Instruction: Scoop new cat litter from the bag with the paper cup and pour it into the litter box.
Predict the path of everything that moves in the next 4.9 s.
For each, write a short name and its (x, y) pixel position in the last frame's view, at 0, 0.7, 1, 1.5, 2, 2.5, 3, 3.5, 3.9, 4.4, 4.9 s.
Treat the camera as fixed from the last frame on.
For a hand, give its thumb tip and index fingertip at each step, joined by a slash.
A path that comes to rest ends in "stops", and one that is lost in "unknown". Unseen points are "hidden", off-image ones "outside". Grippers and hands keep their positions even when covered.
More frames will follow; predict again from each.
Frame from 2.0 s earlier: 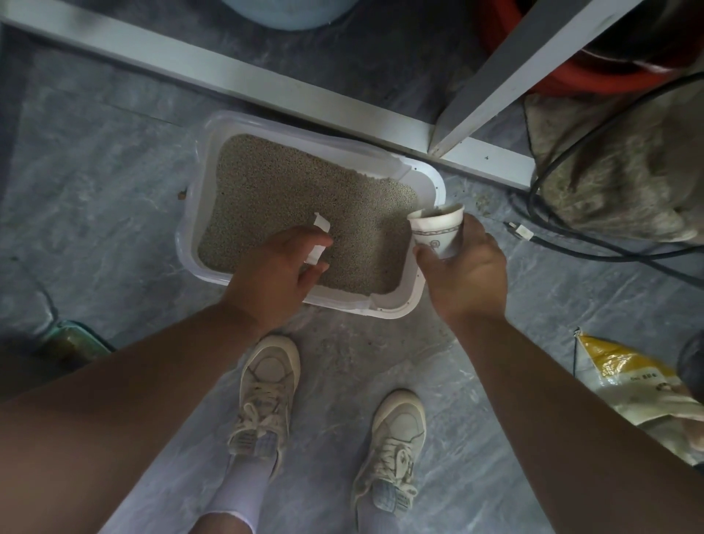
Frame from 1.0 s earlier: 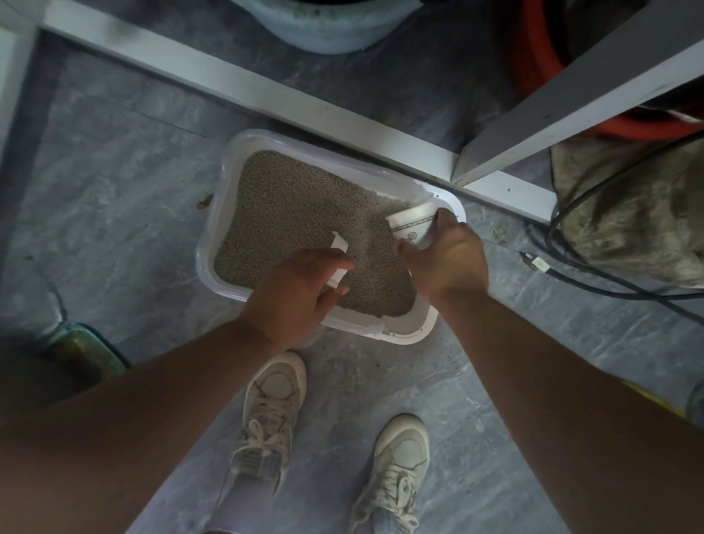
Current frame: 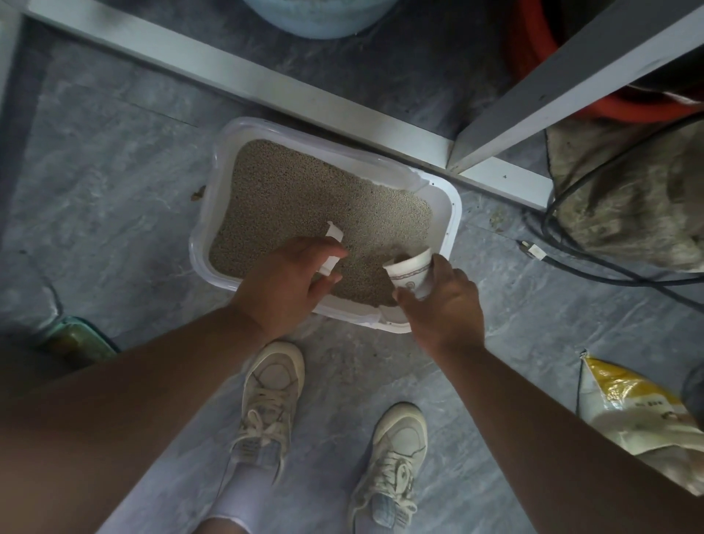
white paper cup: (411, 274) (409, 296) (413, 291) (397, 264) (410, 220) (406, 205) (421, 208) (431, 232) (425, 253) (411, 273) (465, 326)
white plastic litter scoop: (331, 247) (333, 247) (335, 249) (334, 247) (334, 247) (336, 248) (336, 248) (337, 248) (339, 247) (340, 249) (352, 262)
left hand: (336, 277)/(341, 252) (339, 280)/(345, 255) (342, 280)/(348, 256) (341, 282)/(348, 257) (341, 283)/(345, 258) (343, 280)/(347, 257) (343, 281)/(349, 257) (347, 285)/(352, 262) (349, 287)/(355, 265) (350, 294)/(356, 271) (401, 334)/(398, 309)
right hand: (397, 290)/(428, 260) (398, 312)/(429, 279) (403, 308)/(433, 276) (385, 285)/(409, 247) (395, 237)/(426, 214) (392, 218)/(423, 206) (401, 220)/(433, 216) (416, 245)/(448, 238) (407, 267)/(437, 260) (394, 290)/(423, 279) (451, 344)/(478, 323)

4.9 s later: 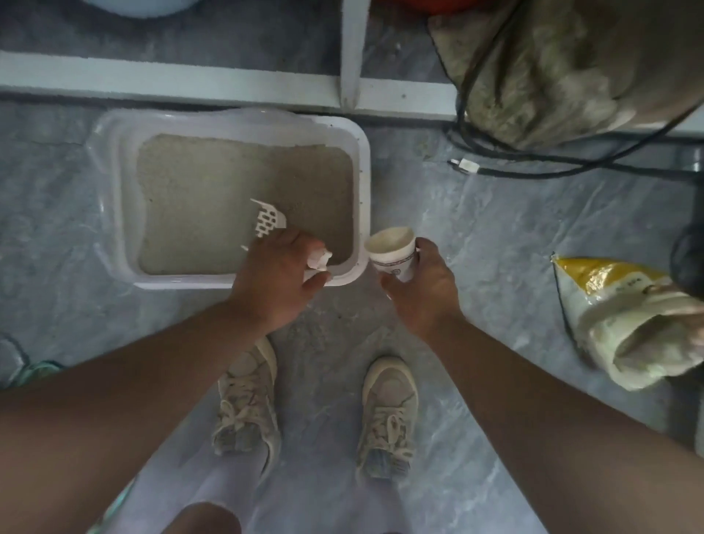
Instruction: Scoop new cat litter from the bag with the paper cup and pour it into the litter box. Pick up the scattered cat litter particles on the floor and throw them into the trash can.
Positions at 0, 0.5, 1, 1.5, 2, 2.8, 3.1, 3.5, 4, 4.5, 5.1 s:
white paper cup: (393, 252) (604, 355) (637, 345) (633, 321) (629, 338) (629, 338) hidden hidden hidden hidden hidden
left hand: (325, 277)/(318, 255) (500, 346)/(495, 319) (513, 351)/(518, 334) (468, 341)/(475, 325) (438, 366)/(441, 347) (288, 385)/(293, 363) (275, 364)/(278, 349) (211, 323)/(243, 322) (187, 338)/(221, 328) (186, 337)/(219, 329) (191, 335)/(223, 328)
right hand: (380, 274)/(405, 246) (591, 365)/(606, 355) (637, 347)/(653, 358) (627, 332)/(644, 332) (599, 364)/(601, 360) (394, 365)/(394, 356) (355, 360)/(347, 343) (319, 349)/(316, 336) (278, 333)/(259, 300) (281, 326)/(262, 299) (265, 327)/(249, 301)

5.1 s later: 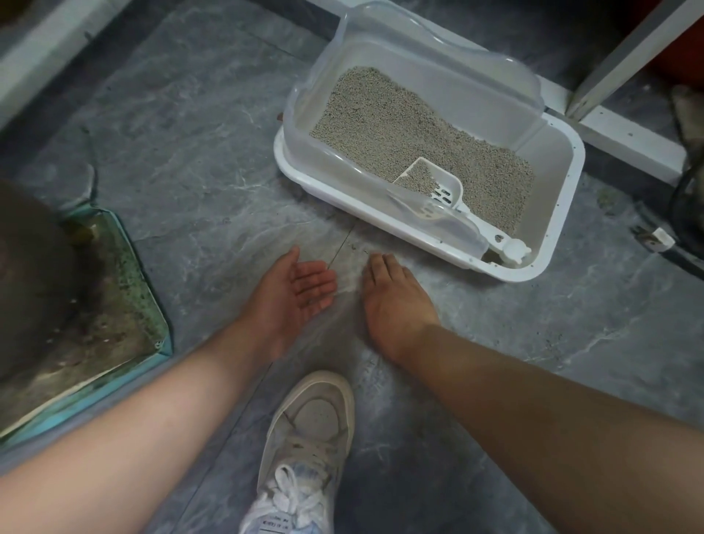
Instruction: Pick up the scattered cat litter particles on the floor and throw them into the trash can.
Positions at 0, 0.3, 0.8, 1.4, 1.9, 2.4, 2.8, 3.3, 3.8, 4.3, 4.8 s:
small bunch of cat litter particles: (359, 248) hidden hidden hidden hidden hidden hidden (302, 328) (298, 325) stops
left hand: (301, 249)/(329, 268) (300, 248)/(329, 268) (315, 213)/(350, 232) (314, 174)/(357, 206) (311, 250)/(340, 267) (307, 255)/(337, 275) (304, 257)/(343, 276) (308, 275)/(344, 283) (301, 276)/(337, 287) (304, 274)/(343, 284) (309, 283)/(343, 293)
right hand: (378, 291)/(370, 256) (359, 281)/(352, 247) (372, 289)/(362, 251) (363, 288)/(353, 253) (397, 290)/(398, 278) (385, 264)/(378, 248) (363, 279)/(362, 273) (375, 290)/(364, 296) (394, 281)/(388, 278) (347, 301)/(341, 301) (387, 284)/(378, 266)

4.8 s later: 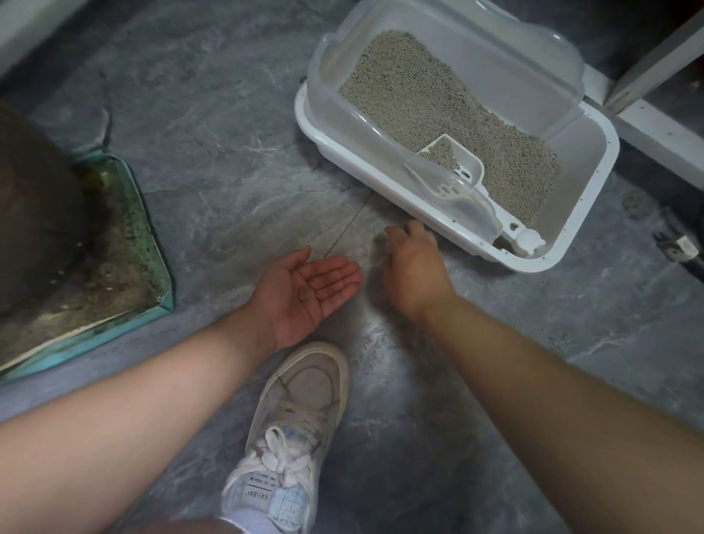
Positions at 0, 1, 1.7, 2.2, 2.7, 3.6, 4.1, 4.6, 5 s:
right hand: (395, 263)/(389, 245) (334, 283)/(318, 271) (395, 268)/(389, 262) (365, 270)/(366, 276) (398, 272)/(383, 268) (401, 272)/(405, 267) (410, 275)/(397, 263) (380, 270)/(382, 268) (376, 271)/(364, 265)

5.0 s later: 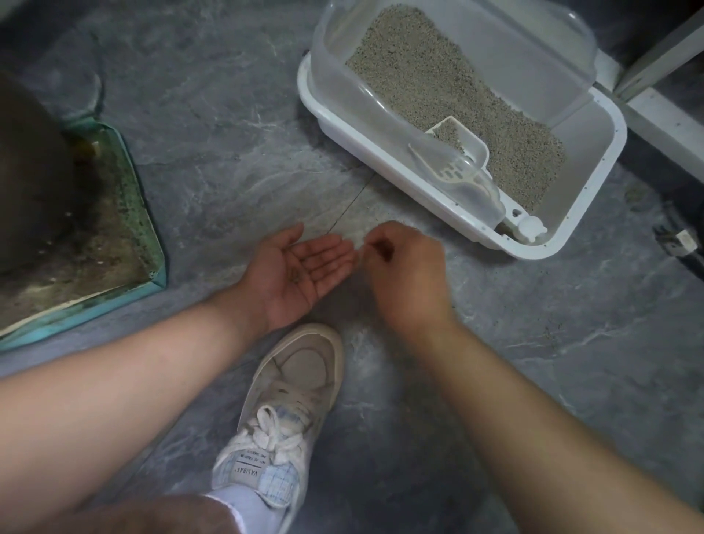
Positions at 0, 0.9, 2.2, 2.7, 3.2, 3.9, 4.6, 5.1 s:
right hand: (376, 252)/(364, 246) (350, 254)/(348, 263) unknown

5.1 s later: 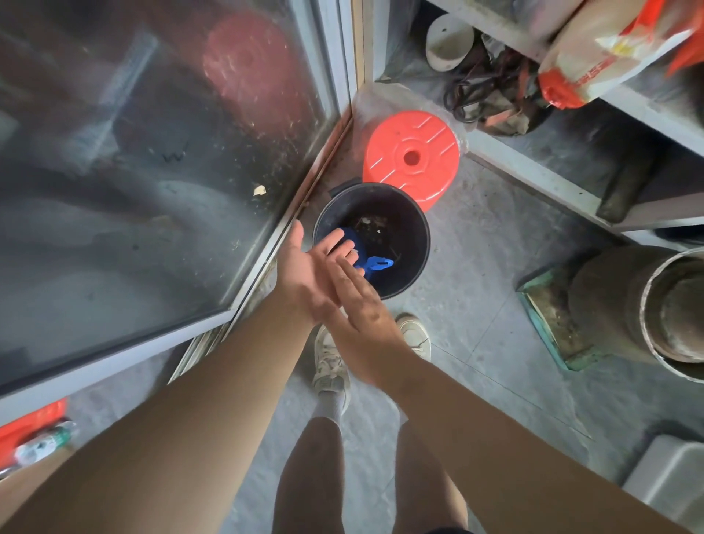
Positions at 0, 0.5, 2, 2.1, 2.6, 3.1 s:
left hand: (302, 221)/(346, 234) (302, 216)/(352, 232) (299, 210)/(364, 220) (300, 214)/(352, 217) (398, 252)/(404, 211) (292, 206)/(354, 207)
right hand: (317, 296)/(325, 254) (318, 269)/(324, 239) (356, 228)/(354, 213) (326, 234)/(322, 208) (388, 217)/(360, 221) (364, 242)/(362, 233)

